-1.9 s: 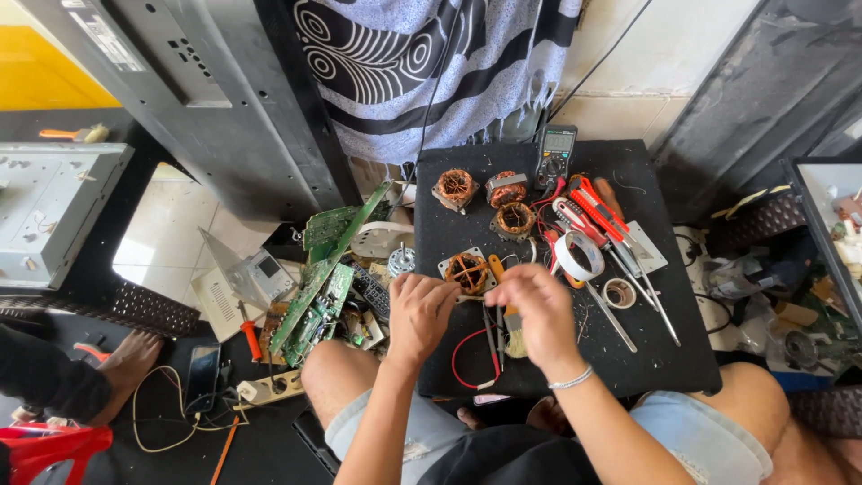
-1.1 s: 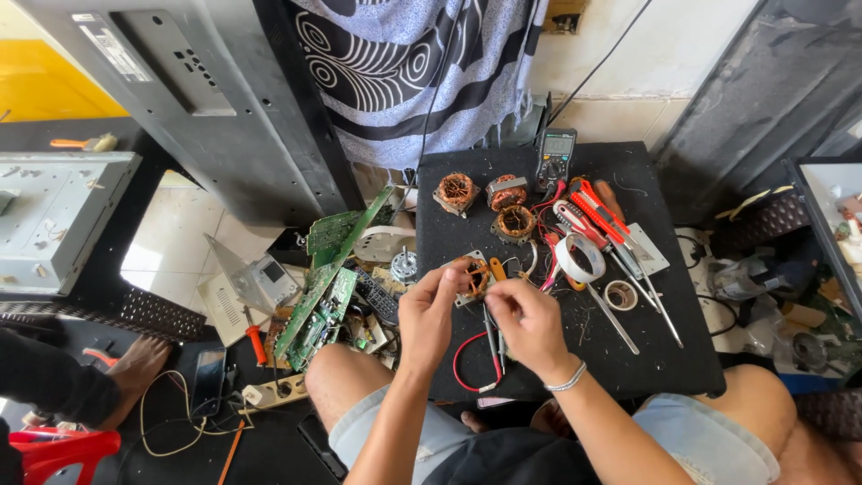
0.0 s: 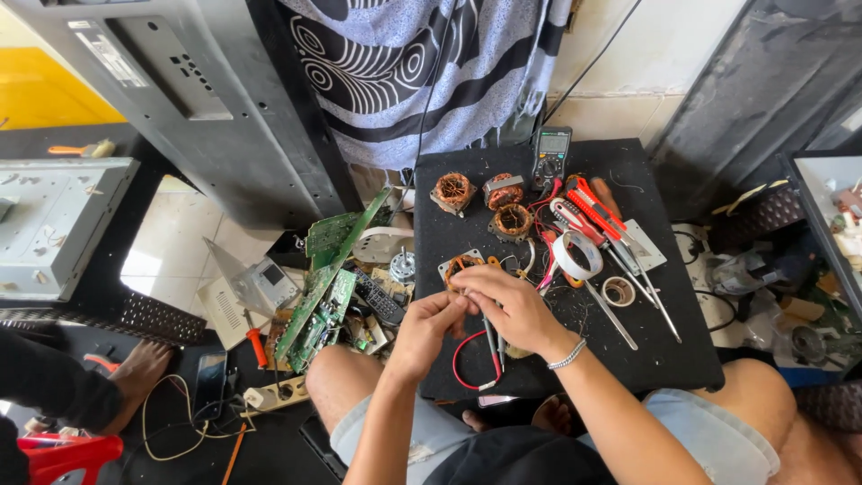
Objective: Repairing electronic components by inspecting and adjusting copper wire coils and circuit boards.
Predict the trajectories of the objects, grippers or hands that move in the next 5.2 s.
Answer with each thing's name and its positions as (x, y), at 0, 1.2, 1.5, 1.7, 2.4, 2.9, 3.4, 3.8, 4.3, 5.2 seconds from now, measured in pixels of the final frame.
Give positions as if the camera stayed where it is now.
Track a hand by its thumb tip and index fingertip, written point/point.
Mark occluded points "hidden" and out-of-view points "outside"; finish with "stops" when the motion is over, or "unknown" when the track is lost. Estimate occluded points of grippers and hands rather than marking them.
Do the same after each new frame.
square stator with copper windings: (461, 268) (461, 268) (461, 268) (461, 268) (459, 271) (453, 269) (464, 274) (469, 283) stops
thin copper wire strand: hidden (435, 280) (448, 244) (455, 241) (450, 240) (452, 237) (458, 232) (462, 243) (464, 256) hidden
left hand: (466, 297)/(475, 315) (422, 301)/(425, 307) (445, 296)/(440, 305) (446, 295)/(445, 306) (459, 287)/(455, 294) (460, 287)/(456, 288) (463, 271)/(458, 277) (459, 265)/(462, 257) stops
right hand: (476, 289)/(457, 276) (496, 272)/(493, 270) (495, 274)/(492, 272) (495, 272)/(491, 270) (471, 264)/(471, 267) (463, 264)/(465, 264) (473, 252)/(472, 255) (465, 253)/(463, 254) (478, 254)/(471, 243) (466, 269)/(466, 267)

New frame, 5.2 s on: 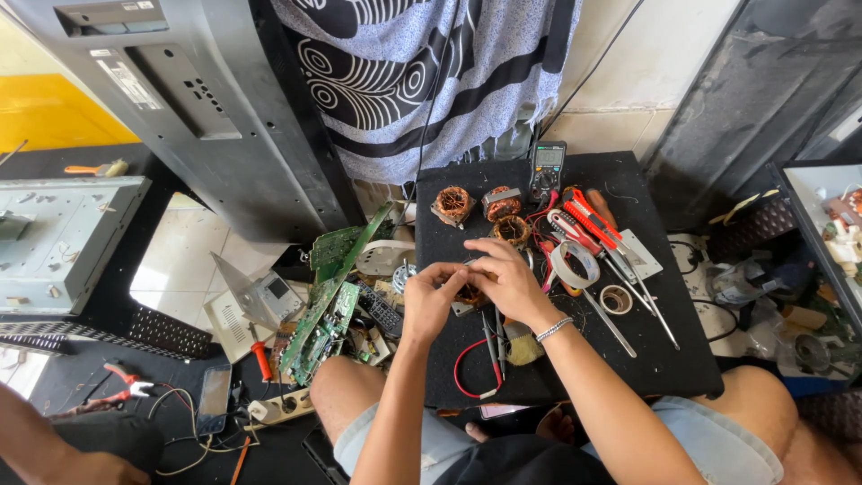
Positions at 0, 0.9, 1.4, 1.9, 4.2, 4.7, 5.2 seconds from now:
square stator with copper windings: (470, 294) (468, 284) (472, 285) (470, 285) (476, 263) (477, 283) (482, 292)
orange-handled paintbrush: (517, 333) (507, 307) (524, 325) stops
left hand: (461, 276)/(463, 267) (454, 291)/(461, 263) (460, 293)/(465, 265) (456, 291)/(462, 264) (461, 266)/(463, 265) (455, 268)/(460, 270) (463, 228)/(473, 236)
right hand: (467, 277)/(467, 275) (500, 333)/(494, 326) (447, 352)/(438, 360) (431, 371)/(436, 381) unknown

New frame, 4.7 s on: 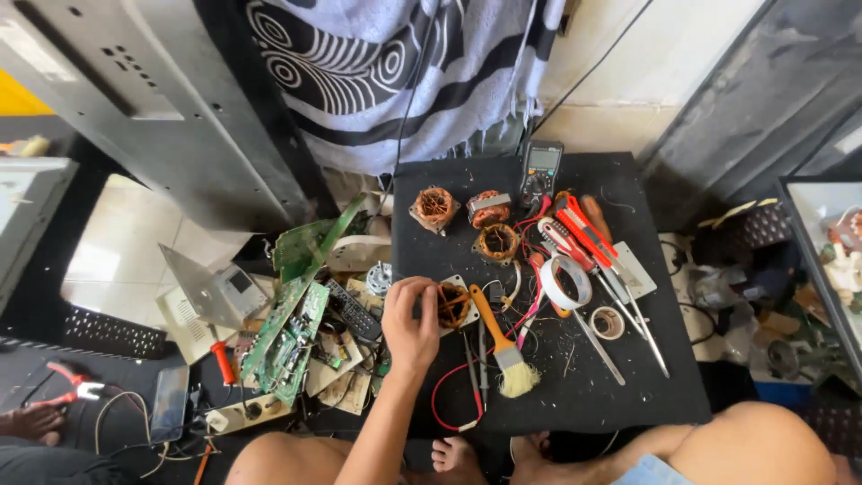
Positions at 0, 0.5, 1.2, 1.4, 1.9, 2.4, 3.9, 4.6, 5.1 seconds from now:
left hand: (428, 285)/(434, 286) (432, 250)/(444, 257) (447, 303)/(455, 300) (446, 309)/(452, 308) (381, 314)/(391, 306) (463, 330)/(459, 308) (436, 315)/(438, 310) (441, 311)/(439, 313) (435, 307)/(438, 313)

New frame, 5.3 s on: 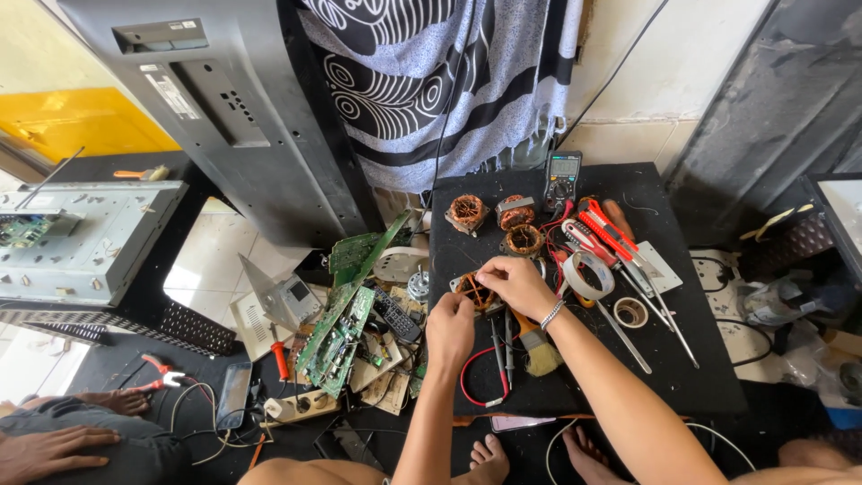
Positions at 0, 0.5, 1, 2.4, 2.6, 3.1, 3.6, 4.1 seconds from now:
left hand: (460, 304)/(468, 307) (471, 299)/(480, 301) (464, 284)/(466, 284) (436, 299)/(438, 280) (459, 297)/(457, 285) (460, 284)/(460, 278) (464, 301)/(459, 306) (473, 296)/(473, 305)
right hand: (483, 280)/(477, 279) (479, 283)/(476, 282) (471, 284)/(467, 291) (504, 235)/(495, 231) (519, 252)/(514, 249) (479, 279)/(473, 264) (479, 278)/(472, 278) (478, 278)/(474, 274)

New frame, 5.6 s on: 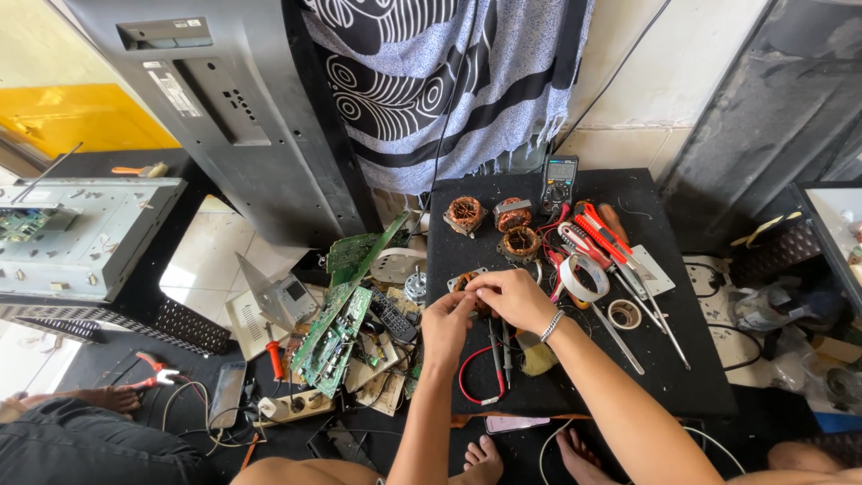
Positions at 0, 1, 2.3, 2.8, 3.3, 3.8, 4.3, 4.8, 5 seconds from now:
square stator with copper windings: (469, 287) hidden (471, 295) (477, 299) (483, 298) (492, 300) stops
left hand: (471, 298)/(475, 296) (484, 307)/(467, 279) (492, 307)/(468, 279) (493, 312)/(463, 275) (500, 319)/(470, 278) (503, 273)/(498, 268) (496, 265)/(498, 271) (480, 241)/(492, 231) (480, 295)/(484, 287)
right hand: (482, 292)/(470, 293) (451, 283)/(444, 289) (459, 214)/(453, 216) (497, 290)/(505, 294) (477, 264)/(480, 276) (508, 200)/(495, 207) (528, 183)/(521, 185) (480, 258)/(468, 258) (489, 238)/(471, 242)

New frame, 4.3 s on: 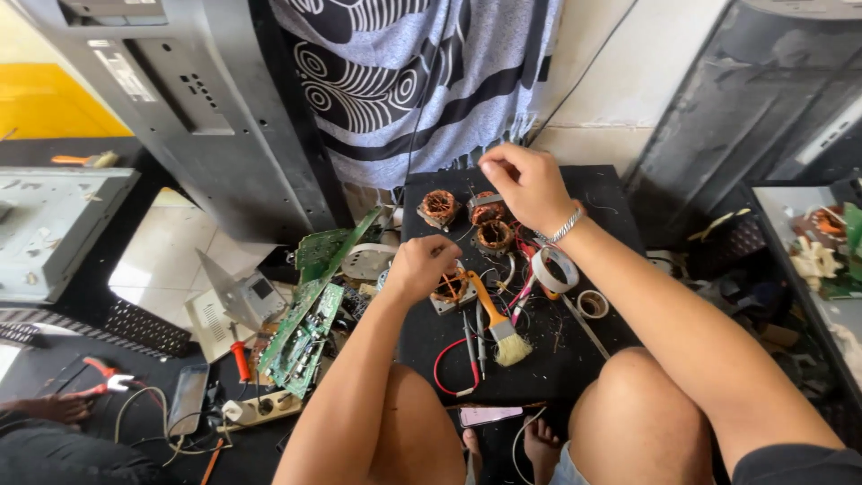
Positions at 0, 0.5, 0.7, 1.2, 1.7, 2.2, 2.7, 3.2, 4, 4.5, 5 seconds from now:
thin copper wire strand: (467, 232) hidden hidden hidden hidden hidden (446, 239) (430, 244) hidden hidden hidden
large red utility knife: (565, 224) (565, 224) (565, 224) (565, 224) (565, 224) (572, 232) (577, 215) (555, 209) (491, 332) stops
left hand: (454, 251)/(457, 257) (437, 225)/(450, 216) (439, 281)/(443, 273) (441, 292)/(437, 278) (448, 278)/(443, 279) (445, 242)/(443, 238) (439, 281)/(437, 278) (437, 274)/(432, 275) (430, 269)/(424, 271) (430, 280)/(427, 284) (436, 277)/(432, 281)
right hand: (484, 167)/(478, 169) (439, 243)/(427, 244) (447, 224)/(430, 227) (418, 265)/(409, 280) (573, 160)/(560, 160) (589, 263)/(600, 258) (598, 228)/(595, 217) (547, 208)/(546, 194) (458, 286)/(464, 293) (454, 292)/(463, 297) (452, 291)/(460, 301)

